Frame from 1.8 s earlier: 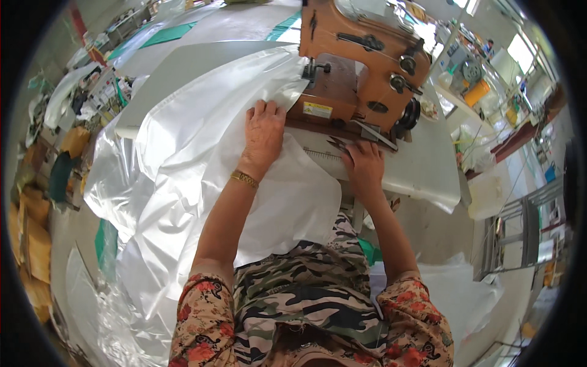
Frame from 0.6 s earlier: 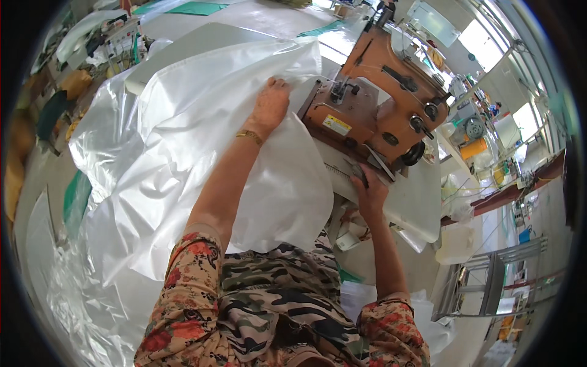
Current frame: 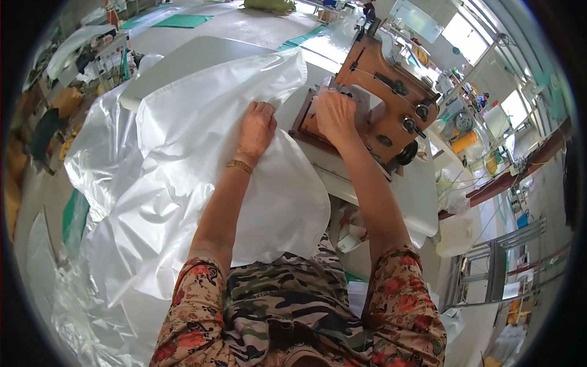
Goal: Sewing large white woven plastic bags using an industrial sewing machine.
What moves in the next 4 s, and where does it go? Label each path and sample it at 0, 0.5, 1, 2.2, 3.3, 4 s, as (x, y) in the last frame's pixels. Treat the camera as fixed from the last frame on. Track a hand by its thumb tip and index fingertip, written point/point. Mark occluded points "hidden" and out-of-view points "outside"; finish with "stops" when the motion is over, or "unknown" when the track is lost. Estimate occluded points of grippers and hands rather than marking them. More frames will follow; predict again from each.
large white woven plastic bag: (206, 161) (201, 163) (200, 179) (189, 240) (184, 251) (183, 246)
dark metal thread snips: (335, 158) (313, 141) (341, 171) stops
left hand: (271, 118)/(273, 112) (268, 115)/(270, 109) (258, 176)/(261, 172) (237, 245)/(239, 239) (247, 254)/(246, 245) (243, 252)/(243, 245)
right hand: (317, 101)/(323, 98) (315, 149)/(322, 145) (336, 166)/(344, 155) (275, 238)/(256, 223) (276, 245)/(255, 234) (269, 246)/(256, 240)

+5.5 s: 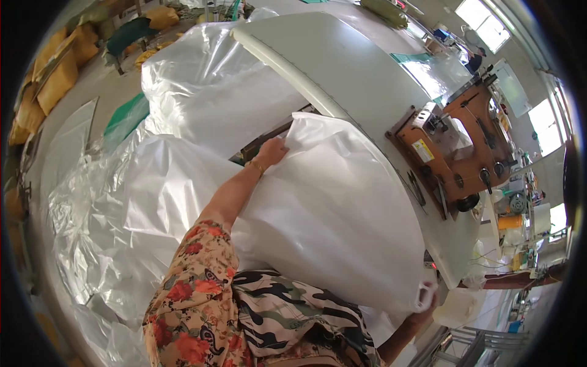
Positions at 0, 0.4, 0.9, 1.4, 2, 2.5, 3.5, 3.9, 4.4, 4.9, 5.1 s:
large white woven plastic bag: (284, 206) (285, 191) (313, 239) (296, 236) (263, 218) (287, 239) (338, 135) (318, 148) (315, 146) (303, 154) (302, 157)
left hand: (287, 145)/(281, 143) (239, 118)/(242, 101) (303, 216)/(313, 210) (306, 243)/(295, 222) (312, 231)/(315, 233) (304, 188)/(318, 170) (462, 25)/(459, 8) (418, 112)/(415, 105) (416, 118)/(412, 109) stops
right hand: (423, 291)/(421, 286) (446, 259)/(456, 235) (370, 225)/(371, 208) (347, 232)/(345, 223) (335, 229)/(331, 216) (348, 223)/(349, 211) (235, 201)/(242, 180) (286, 210)/(291, 197) (407, 177)/(411, 163) (410, 164)/(418, 151) (414, 159)/(422, 148)

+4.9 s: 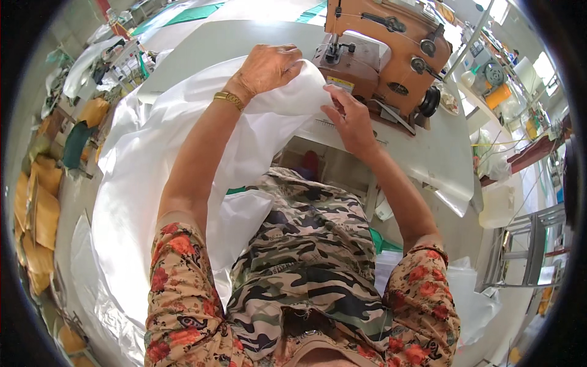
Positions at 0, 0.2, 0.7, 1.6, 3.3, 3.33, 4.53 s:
large white woven plastic bag: (220, 165) (223, 168) (185, 169) (245, 146) (268, 127) (269, 127) (225, 112)
left hand: (301, 65)/(294, 61) (299, 64)/(294, 61) (303, 77)/(287, 56) (314, 52)/(296, 48) (313, 52)/(302, 60) (313, 52)/(303, 60) (307, 82)/(321, 63)
right hand: (326, 106)/(325, 89) (327, 99)/(329, 83) (329, 85)/(324, 83) (336, 89)/(330, 72) (330, 84)/(329, 74) (330, 84)/(329, 74) (328, 84)/(326, 69)

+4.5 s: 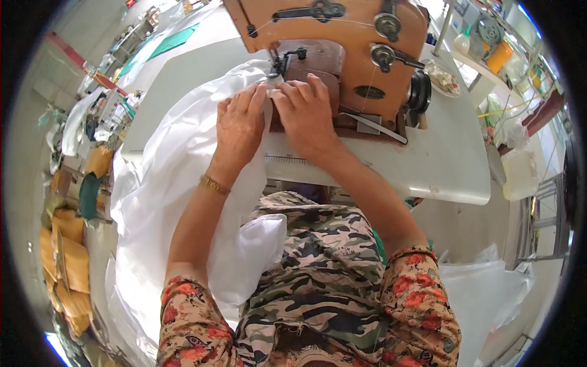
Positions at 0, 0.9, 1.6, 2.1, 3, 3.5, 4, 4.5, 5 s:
left hand: (260, 112)/(267, 87) (251, 100)/(262, 88) (251, 93)/(263, 81) (253, 92)/(264, 80) (253, 87)/(262, 76) stops

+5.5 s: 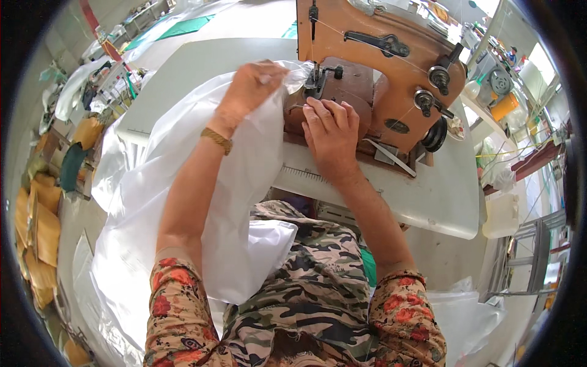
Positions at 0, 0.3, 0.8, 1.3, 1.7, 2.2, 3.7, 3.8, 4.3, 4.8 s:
large white woven plastic bag: (179, 170) (213, 170) (185, 186) (202, 173) (189, 183) (180, 186) (179, 187) (178, 186) (176, 195) (174, 197)
left hand: (281, 78)/(289, 72) (241, 69)/(235, 69) (248, 93)/(243, 94) (276, 80)/(269, 81) (249, 88)/(244, 88) (243, 93)/(238, 93) (301, 124)/(305, 106) (304, 122)/(305, 102) (306, 125)/(308, 106) (312, 131)/(315, 107)
right hand: (306, 126)/(307, 108) (306, 124)/(307, 105) (319, 63)/(326, 40) outside outside (300, 82)/(300, 75) (304, 138)/(290, 147) (305, 137)/(296, 152) (315, 123)/(325, 128) outside

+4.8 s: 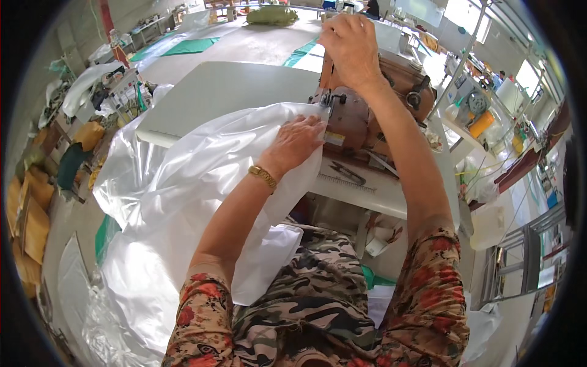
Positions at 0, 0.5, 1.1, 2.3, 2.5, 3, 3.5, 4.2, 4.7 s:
large white woven plastic bag: (197, 193) (204, 193) (208, 184) (206, 186) (203, 189) (208, 189) (211, 185) (214, 181) (207, 182)
dark metal thread snips: (347, 172) (347, 172) (347, 172) (347, 172) (347, 172) (347, 172) (347, 172) (347, 172) (332, 169)
left hand: (319, 144)/(322, 125) (311, 144)/(315, 127) (285, 197)/(288, 173) (279, 167)/(287, 161) (275, 167)/(285, 149) (301, 177)/(299, 160) (287, 167)/(296, 154) (303, 164)/(302, 148) (297, 154)/(306, 136)
right hand: (318, 43)/(324, 34) (327, 98)/(336, 100) (302, 139)/(302, 146) (302, 136)/(304, 144) (304, 137)/(305, 150) (307, 139)/(305, 150) (304, 140)/(300, 152) (308, 131)/(307, 141) (331, 172)/(335, 163)

